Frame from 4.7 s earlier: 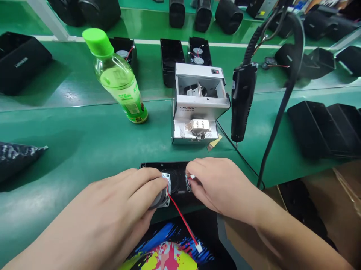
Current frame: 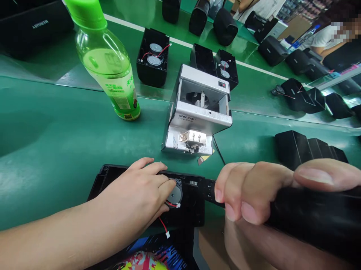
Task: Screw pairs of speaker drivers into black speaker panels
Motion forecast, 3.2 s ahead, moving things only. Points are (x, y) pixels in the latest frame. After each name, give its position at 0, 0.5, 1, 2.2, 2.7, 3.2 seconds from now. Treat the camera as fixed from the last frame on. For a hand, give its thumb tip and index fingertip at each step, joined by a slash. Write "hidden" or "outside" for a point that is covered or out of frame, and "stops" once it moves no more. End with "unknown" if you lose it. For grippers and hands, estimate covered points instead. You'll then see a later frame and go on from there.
black electric screwdriver: hidden (266, 200) (265, 209) hidden hidden hidden

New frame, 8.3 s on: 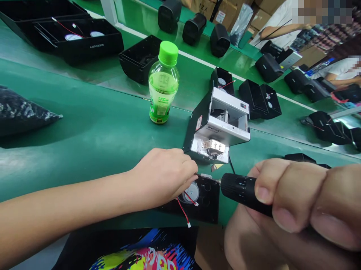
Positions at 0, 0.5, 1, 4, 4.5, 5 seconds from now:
black electric screwdriver: hidden hidden (251, 189) (338, 143) (277, 209) (227, 264)
left hand: (193, 174)/(186, 175) (191, 177)/(182, 178) (161, 218)/(181, 175) (160, 218)/(182, 171) (155, 223)/(186, 168) (158, 220)/(183, 172)

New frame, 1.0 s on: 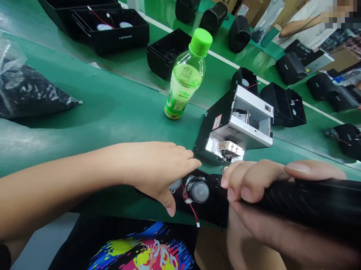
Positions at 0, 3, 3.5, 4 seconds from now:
black electric screwdriver: (296, 201) outside (327, 228) outside
left hand: (171, 213)/(192, 173) (169, 213)/(193, 170) (164, 217)/(198, 167) (166, 215)/(194, 171)

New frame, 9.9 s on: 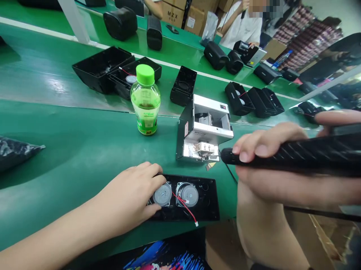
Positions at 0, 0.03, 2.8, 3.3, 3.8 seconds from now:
black electric screwdriver: (299, 151) (299, 151) hidden hidden (324, 158)
left hand: (152, 203)/(159, 191) (152, 203)/(159, 191) (158, 205)/(162, 191) (174, 202)/(169, 203) (165, 200)/(171, 198)

